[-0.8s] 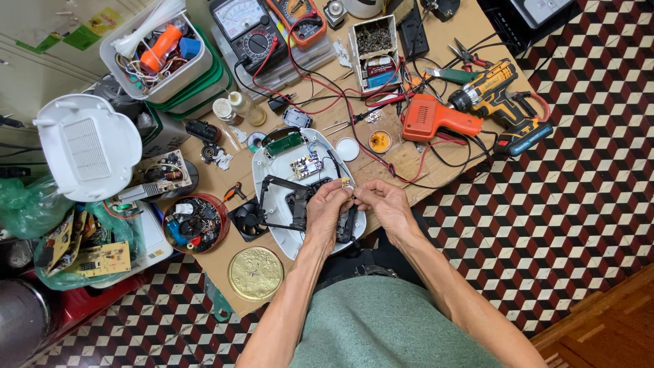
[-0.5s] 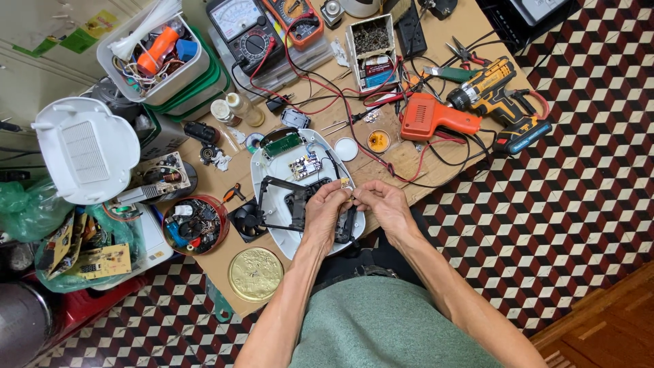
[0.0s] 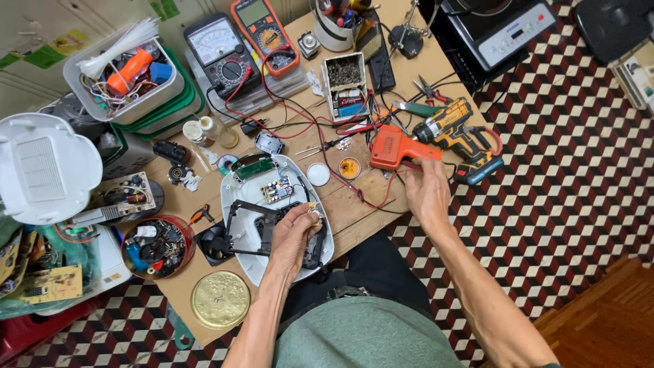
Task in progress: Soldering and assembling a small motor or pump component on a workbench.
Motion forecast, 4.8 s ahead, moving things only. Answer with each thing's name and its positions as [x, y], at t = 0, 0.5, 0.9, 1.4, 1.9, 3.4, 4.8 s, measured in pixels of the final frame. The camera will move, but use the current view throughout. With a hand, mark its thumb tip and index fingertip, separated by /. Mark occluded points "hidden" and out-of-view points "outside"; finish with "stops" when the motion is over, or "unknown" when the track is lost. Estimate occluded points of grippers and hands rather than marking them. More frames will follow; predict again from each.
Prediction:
orange soldering gun: [394, 148] [391, 149] [436, 142] [399, 171] [385, 175] [385, 174] [379, 204]
small yellow circuit board with wires: [314, 212] [315, 217] [311, 218] [308, 219] [303, 223] [305, 222] [309, 222]
left hand: [312, 215]/[312, 207] [313, 222]/[312, 213] [310, 222]/[309, 213] [305, 224]/[305, 214] [301, 228]/[302, 217] [302, 228]/[300, 215] [308, 225]/[306, 214]
right hand: [404, 175]/[412, 164] [410, 161]/[405, 133] [415, 168]/[416, 157] [390, 195]/[392, 184] [382, 197]/[385, 187] [381, 197]/[384, 187] [379, 229]/[372, 210]

